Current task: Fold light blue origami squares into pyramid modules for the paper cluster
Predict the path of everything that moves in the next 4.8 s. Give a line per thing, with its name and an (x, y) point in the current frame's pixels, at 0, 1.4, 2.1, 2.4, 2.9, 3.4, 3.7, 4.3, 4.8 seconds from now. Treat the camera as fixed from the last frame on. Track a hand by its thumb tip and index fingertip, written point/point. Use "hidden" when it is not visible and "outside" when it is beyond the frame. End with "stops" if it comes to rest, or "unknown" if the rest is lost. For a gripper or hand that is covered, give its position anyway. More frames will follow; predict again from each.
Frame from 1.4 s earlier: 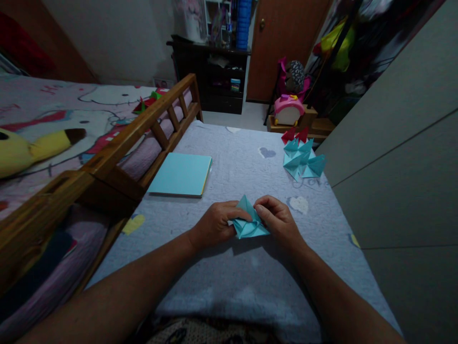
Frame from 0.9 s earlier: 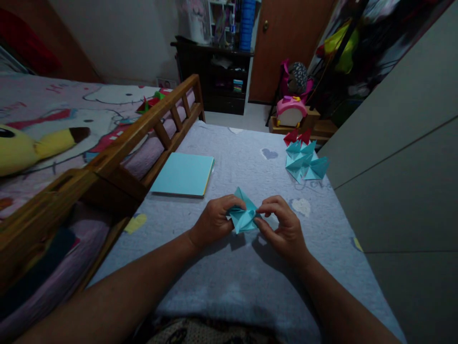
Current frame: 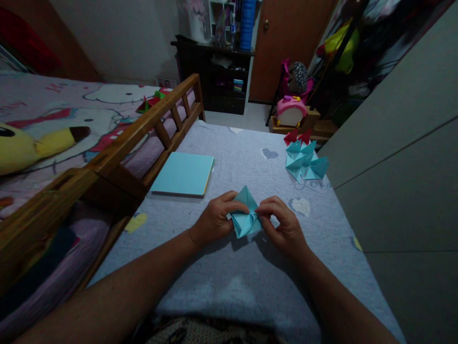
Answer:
light blue folded origami paper: (245, 214) (249, 222) (246, 217) (250, 223) (249, 222) (251, 217) (252, 218) (250, 215) (248, 208)
right hand: (263, 216)/(256, 216) (258, 214)/(259, 219) (254, 218)/(252, 206) (252, 219)/(251, 203) (250, 221)/(252, 200) (253, 221)/(251, 200) (251, 223)/(252, 198) (249, 228)/(257, 193) (262, 220)/(259, 203)

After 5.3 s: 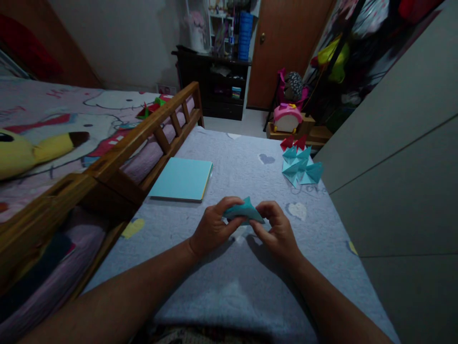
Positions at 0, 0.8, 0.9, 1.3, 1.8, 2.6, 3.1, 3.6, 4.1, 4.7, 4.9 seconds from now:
light blue folded origami paper: (245, 210) (249, 210) (249, 212) (251, 221) (248, 211) (243, 203) stops
left hand: (244, 218)/(244, 204) (254, 223)/(250, 221) (253, 225)/(249, 224) (251, 229)/(243, 230) (240, 217)/(239, 220) (243, 211)/(247, 211) (249, 216)/(241, 217) (247, 213)/(242, 211) (248, 212)/(244, 208) (248, 212)/(246, 207) (251, 215)/(247, 213)
right hand: (252, 221)/(255, 212) (251, 218)/(250, 220) (252, 217)/(253, 220) (266, 206)/(269, 211) (246, 225)/(245, 214) (256, 215)/(255, 209) (258, 213)/(258, 217) (256, 215)/(259, 208) (262, 211)/(263, 209) (255, 220)/(258, 210) (258, 220)/(259, 209)

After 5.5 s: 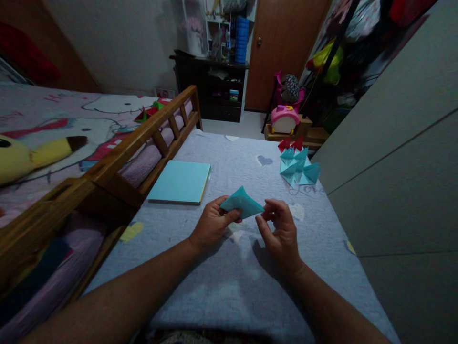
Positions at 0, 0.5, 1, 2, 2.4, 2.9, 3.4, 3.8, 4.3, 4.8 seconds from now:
left hand: (246, 211)/(239, 209) (247, 213)/(241, 212) (246, 217)/(246, 213) (243, 209)/(238, 202) (245, 212)/(239, 204) (245, 218)/(241, 212) (244, 214)/(241, 208) (243, 212)/(240, 206) (243, 212)/(239, 206) (248, 223)/(244, 217)
right hand: (259, 217)/(265, 204) (259, 218)/(258, 213) (259, 216)/(259, 211) (256, 220)/(250, 219) (254, 220)/(251, 216) (251, 220)/(256, 207) (252, 219)/(252, 213) (251, 221)/(250, 213) (252, 222)/(250, 213) (250, 224)/(255, 218)

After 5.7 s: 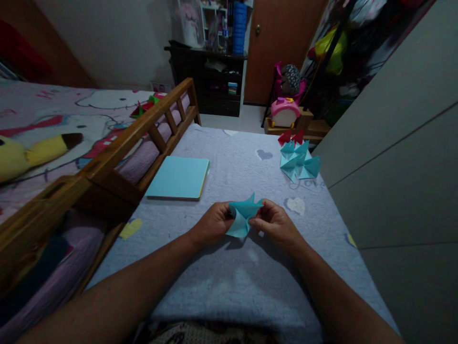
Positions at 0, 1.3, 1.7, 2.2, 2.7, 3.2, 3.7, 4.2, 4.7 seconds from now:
light blue folded origami paper: (243, 215) (245, 214) (246, 222) (245, 223) (242, 224) (244, 222) (245, 226) (246, 230) (246, 231)
left hand: (252, 227)/(252, 221) (249, 227)/(250, 205) (244, 226)/(251, 215) (241, 225)/(253, 223) (240, 228)/(251, 228) (240, 228)/(248, 232) (239, 233)/(249, 237) (241, 236)/(251, 241) (240, 239)/(251, 244)
right hand: (248, 221)/(255, 216) (252, 212)/(257, 219) (250, 215)/(256, 218) (251, 215)/(254, 219) (249, 217)/(251, 221) (252, 211)/(247, 216) stops

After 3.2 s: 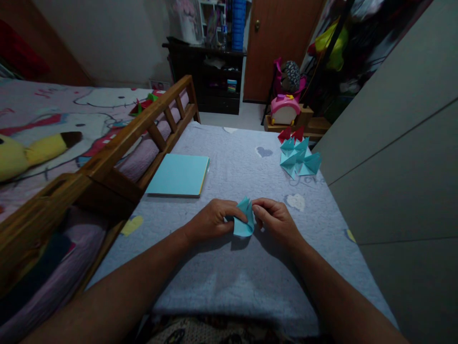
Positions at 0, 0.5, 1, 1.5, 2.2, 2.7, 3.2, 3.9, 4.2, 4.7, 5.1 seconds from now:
light blue folded origami paper: (244, 219) (245, 222) (246, 226) (246, 227) (245, 223) (245, 220) (238, 206) (238, 207) (238, 207) (240, 203) (241, 204)
left hand: (240, 224)/(248, 228) (239, 229)/(249, 233) (241, 232)/(252, 237) (240, 235)/(251, 240) (242, 231)/(249, 234) (240, 228)/(248, 230) (242, 212)/(243, 211) (243, 218)/(242, 203) (240, 218)/(241, 207) (240, 212)/(243, 206) (240, 214)/(240, 212)
right hand: (252, 207)/(247, 212) (250, 208)/(248, 211) (251, 211)/(248, 210) (253, 210)/(250, 215) (251, 215)/(251, 209) (257, 204)/(257, 212) (251, 214)/(252, 212) (255, 213)/(252, 212) (255, 214)/(247, 207) (258, 213)/(248, 204) (256, 213)/(251, 212)

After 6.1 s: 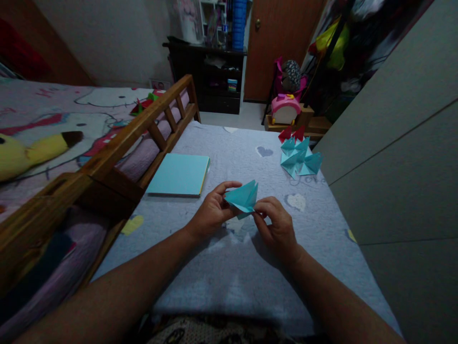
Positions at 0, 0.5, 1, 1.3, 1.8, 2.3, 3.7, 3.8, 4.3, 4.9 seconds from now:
light blue folded origami paper: (243, 198) (242, 199) (245, 204) (246, 208) (240, 202) (245, 204) (251, 211) (248, 207) (247, 202) (246, 200)
left hand: (248, 210)/(241, 187) (250, 213)/(246, 213) (248, 215)/(242, 215) (250, 220)/(242, 219) (252, 215)/(248, 215) (254, 219)/(249, 221) (247, 207)/(249, 194) (248, 207)/(251, 200) (245, 202)/(243, 209) (244, 202)/(245, 205)
right hand: (256, 212)/(251, 214) (253, 210)/(252, 214) (257, 208)/(257, 213) (260, 203)/(262, 210) (246, 213)/(252, 217) (252, 207)/(256, 215) (249, 217)/(250, 198) (252, 211)/(252, 210) (250, 209)/(252, 204) (263, 200)/(259, 202)

